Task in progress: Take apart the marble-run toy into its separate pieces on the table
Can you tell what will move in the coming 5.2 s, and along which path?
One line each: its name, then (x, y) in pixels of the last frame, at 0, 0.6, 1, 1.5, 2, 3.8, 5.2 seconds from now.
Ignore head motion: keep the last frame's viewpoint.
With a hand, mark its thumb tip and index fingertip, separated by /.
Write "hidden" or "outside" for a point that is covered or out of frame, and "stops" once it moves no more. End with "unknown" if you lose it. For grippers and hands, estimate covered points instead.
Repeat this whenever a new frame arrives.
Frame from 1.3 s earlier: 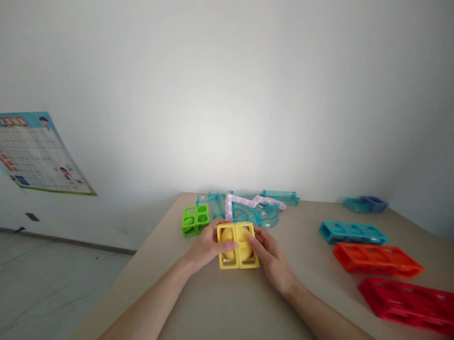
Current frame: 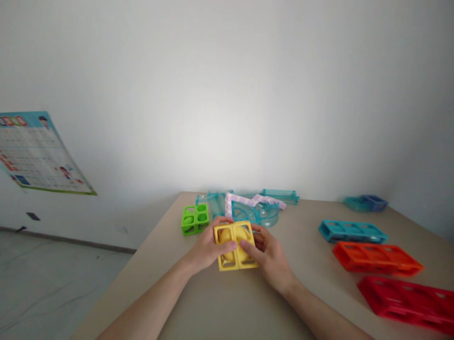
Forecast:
yellow cube block: (236, 246) (235, 244) (234, 241) (233, 241) (232, 240) (341, 208) (345, 207)
red cube row: (411, 304) (411, 304) (411, 304) (411, 304) (411, 304) (411, 304) (414, 321)
left hand: (238, 245)/(232, 223) (236, 244)/(229, 217) (236, 240)/(227, 216) (234, 239)/(226, 216) (234, 239)/(227, 221) (236, 244)/(241, 227) (207, 222)/(201, 213)
right hand: (243, 240)/(244, 228) (243, 239)/(244, 227) (247, 238)/(247, 225) (246, 243)/(242, 224) (247, 238)/(237, 234) (354, 200)/(350, 187) (333, 296)/(328, 269)

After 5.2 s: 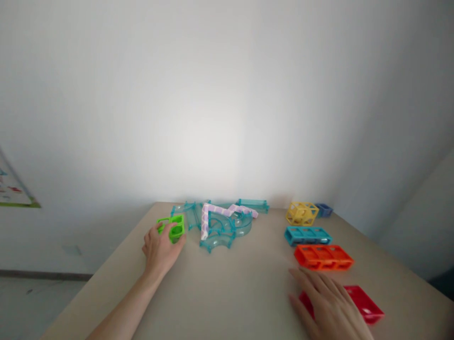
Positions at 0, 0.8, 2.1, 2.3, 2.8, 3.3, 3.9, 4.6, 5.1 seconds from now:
orange cube row: (323, 258) (334, 251) (336, 262) (335, 262) (331, 262) stops
red cube row: (343, 305) (360, 323) (360, 323) (360, 323) (362, 312) (357, 304) (351, 292) stops
left hand: (181, 234)/(175, 225) (192, 236)/(194, 226) (313, 240)/(323, 240) (313, 242)/(319, 238) (312, 244)/(319, 239) (313, 246)/(320, 240) (299, 234)/(303, 224) (159, 236)/(158, 229) (175, 226)/(174, 218)
right hand: (292, 295)/(289, 271) (317, 260)/(312, 249) (326, 284)/(312, 260) (326, 284)/(314, 260) (331, 270)/(329, 252) (327, 263)/(325, 247) (335, 252)/(336, 240) (221, 261)/(211, 255) (220, 242)/(212, 238)

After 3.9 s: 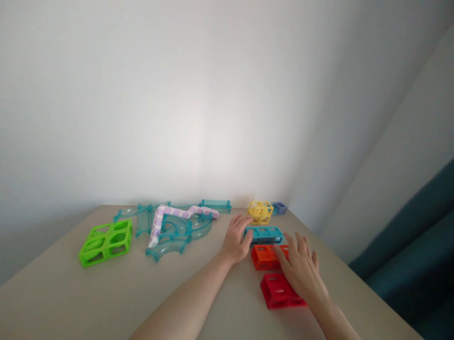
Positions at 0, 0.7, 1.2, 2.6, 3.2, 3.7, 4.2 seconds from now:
green cube: (118, 244) (117, 245) (131, 240) (135, 277) (153, 257) (145, 262) (144, 289)
green cube: (93, 252) (89, 251) hidden (109, 286) (133, 267) (123, 268) (128, 285)
green cube: (101, 231) (97, 233) (116, 232) (118, 256) (137, 240) (132, 240) (144, 255)
green cube: (122, 227) (120, 227) (130, 224) (145, 250) (162, 233) (159, 236) (169, 257)
left hand: (251, 232)/(256, 222) (87, 247)/(85, 238) (118, 233)/(118, 223) (110, 250)/(121, 242) (123, 244)/(143, 235) (133, 248)/(143, 237) (134, 271)/(151, 247)
right hand: (281, 247)/(284, 236) (165, 269)/(154, 263) (167, 248)/(157, 244) (145, 269)/(152, 240) (164, 250)/(166, 238) (153, 253)/(159, 236) (165, 252)/(168, 235)

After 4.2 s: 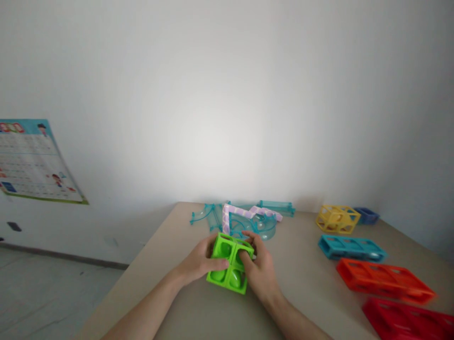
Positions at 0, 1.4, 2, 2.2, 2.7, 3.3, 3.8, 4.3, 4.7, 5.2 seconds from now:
green cube: (238, 280) (246, 275) (239, 258) (240, 260) (235, 260) (233, 271) (233, 271) (233, 271) (237, 269) (231, 238)
green cube: (219, 273) (225, 270) (221, 258) (222, 260) (203, 235) (229, 260) (246, 241) (254, 244) (254, 245) (261, 241)
green cube: (223, 249) (229, 245) (221, 235) (221, 237) (192, 221) (215, 234) (192, 226) (202, 255) hidden hidden
green cube: (243, 256) (248, 249) (240, 235) (240, 237) (207, 211) (235, 230) (205, 220) (205, 276) (208, 281) (208, 281)
left hand: (228, 262)/(232, 243) (237, 259)/(234, 237) (232, 244)/(227, 233) (232, 243)/(228, 234) (205, 220)/(203, 218) (229, 240)/(228, 230) (193, 217)/(197, 221) (200, 253)/(210, 249) (229, 266)/(239, 247) (227, 242)/(226, 231)
right hand: (243, 250)/(242, 234) (245, 245)/(242, 237) (233, 249)/(236, 233) (232, 247)/(240, 227) (227, 260)/(231, 237) (226, 260)/(231, 246) (242, 244)/(250, 234) (252, 245)/(252, 234) (253, 246)/(253, 235) (256, 241)/(263, 227)

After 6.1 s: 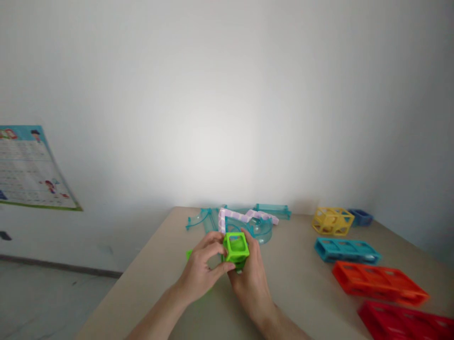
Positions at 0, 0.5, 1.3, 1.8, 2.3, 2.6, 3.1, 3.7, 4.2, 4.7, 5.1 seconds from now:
green cube: (238, 263) (234, 256) (230, 261) (202, 232) (214, 246) (214, 242) (209, 249) (214, 247) (201, 234) (191, 237) (208, 257)
green cube: (236, 246) (231, 240) (225, 240) (192, 219) (210, 227) (209, 225) (214, 228) (225, 230) (205, 219) (194, 218) (214, 236)
green cube: (192, 255) (192, 255) (192, 255) (192, 255) (192, 255) (192, 255) (192, 255) (197, 265) (201, 272) (225, 248) (239, 240)
green cube: (200, 287) (200, 287) (200, 287) (200, 287) (202, 282) (204, 299) (230, 263) (234, 257) (212, 230) (202, 229) (224, 264)
left hand: (231, 263)/(229, 259) (225, 256)/(223, 252) (223, 257)/(219, 246) (195, 223)/(197, 221) (212, 230)/(207, 233) (211, 230)/(206, 233) (210, 231)/(210, 230) (227, 257)/(224, 228) (201, 225)/(205, 225) (191, 224)/(195, 221) (217, 240)/(215, 234)
right hand: (235, 262)/(240, 230) (233, 259)/(239, 232) (229, 259)/(230, 239) (216, 279)/(212, 257) (207, 297)/(205, 283) (208, 316)/(213, 300) (232, 265)/(234, 248) (233, 259)/(239, 243) (215, 287)/(207, 266) (225, 260)/(229, 261) (242, 244)/(242, 244)

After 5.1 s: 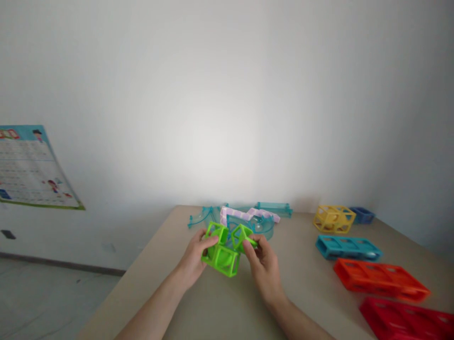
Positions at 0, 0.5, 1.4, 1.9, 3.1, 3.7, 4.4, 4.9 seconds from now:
green cube: (211, 255) (223, 274) (225, 274) (225, 275) (216, 278) (220, 273) (221, 280) (211, 277)
green cube: (217, 234) (221, 249) (222, 254) (223, 254) (218, 254) (219, 253) (219, 254) (215, 252)
green cube: (243, 237) (240, 245) (238, 245) (243, 248) (237, 256) (237, 255) (245, 247) (235, 251)
green cube: (227, 262) (240, 270) (240, 269) (239, 268) (234, 284) (234, 274) (240, 278) (231, 282)
left hand: (220, 238)/(218, 232) (228, 253)/(226, 241) (228, 260)/(228, 251) (228, 261)/(228, 252) (227, 251)/(225, 249) (229, 262)/(227, 246) (229, 248)/(227, 242) (224, 244)/(226, 242)
right hand: (245, 242)/(245, 242) (248, 245)/(244, 237) (244, 249)/(241, 244) (239, 249)/(238, 250) (229, 255)/(229, 242) (229, 268)/(235, 233) (236, 250)/(245, 238) (241, 257)/(230, 242)

